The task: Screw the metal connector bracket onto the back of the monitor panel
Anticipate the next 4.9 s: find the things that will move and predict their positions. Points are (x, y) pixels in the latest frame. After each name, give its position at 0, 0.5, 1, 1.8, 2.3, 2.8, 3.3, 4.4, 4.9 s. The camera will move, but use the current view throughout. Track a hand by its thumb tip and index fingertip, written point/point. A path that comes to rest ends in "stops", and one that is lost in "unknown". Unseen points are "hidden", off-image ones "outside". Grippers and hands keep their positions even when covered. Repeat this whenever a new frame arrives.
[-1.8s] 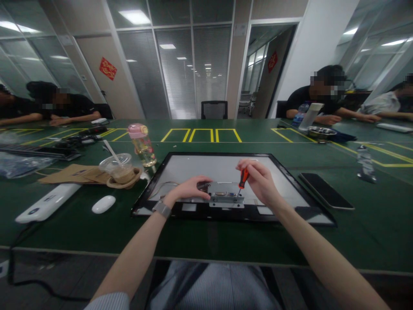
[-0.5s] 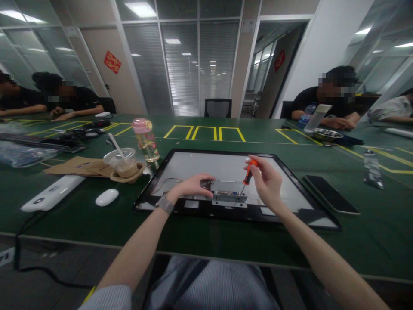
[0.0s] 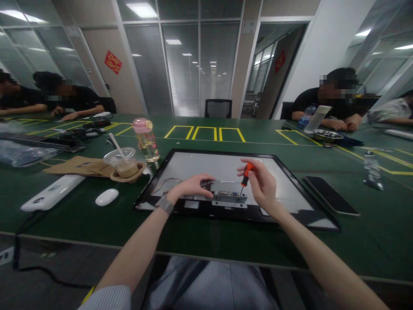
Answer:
right hand: (250, 173)/(244, 162) (250, 171)/(245, 163) (251, 171)/(247, 162) (250, 170)/(247, 162) (250, 170)/(248, 163) (251, 169)/(248, 163) (255, 170)/(247, 162) (253, 171)/(246, 162) (255, 165)/(249, 161)

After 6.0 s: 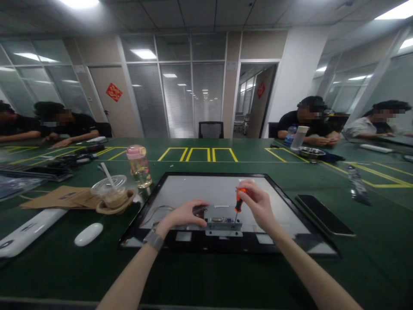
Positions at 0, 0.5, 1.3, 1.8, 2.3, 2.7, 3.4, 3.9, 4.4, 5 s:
right hand: (239, 192)/(236, 190) (241, 191)/(234, 189) (243, 196)/(242, 193) (245, 190)/(239, 188) (244, 190)/(236, 186) (245, 191)/(238, 189) (247, 193)/(241, 192) stops

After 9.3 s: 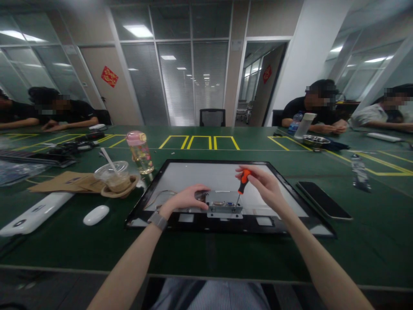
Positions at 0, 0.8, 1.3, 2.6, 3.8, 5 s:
orange and black screwdriver: (242, 187) (241, 186) (242, 189) (239, 188) (225, 190) (221, 191)
right hand: (247, 176)/(239, 168) (247, 175)/(239, 168) (240, 181)/(238, 172) (240, 182)/(237, 169) (230, 187)/(229, 173) (229, 180)/(221, 180)

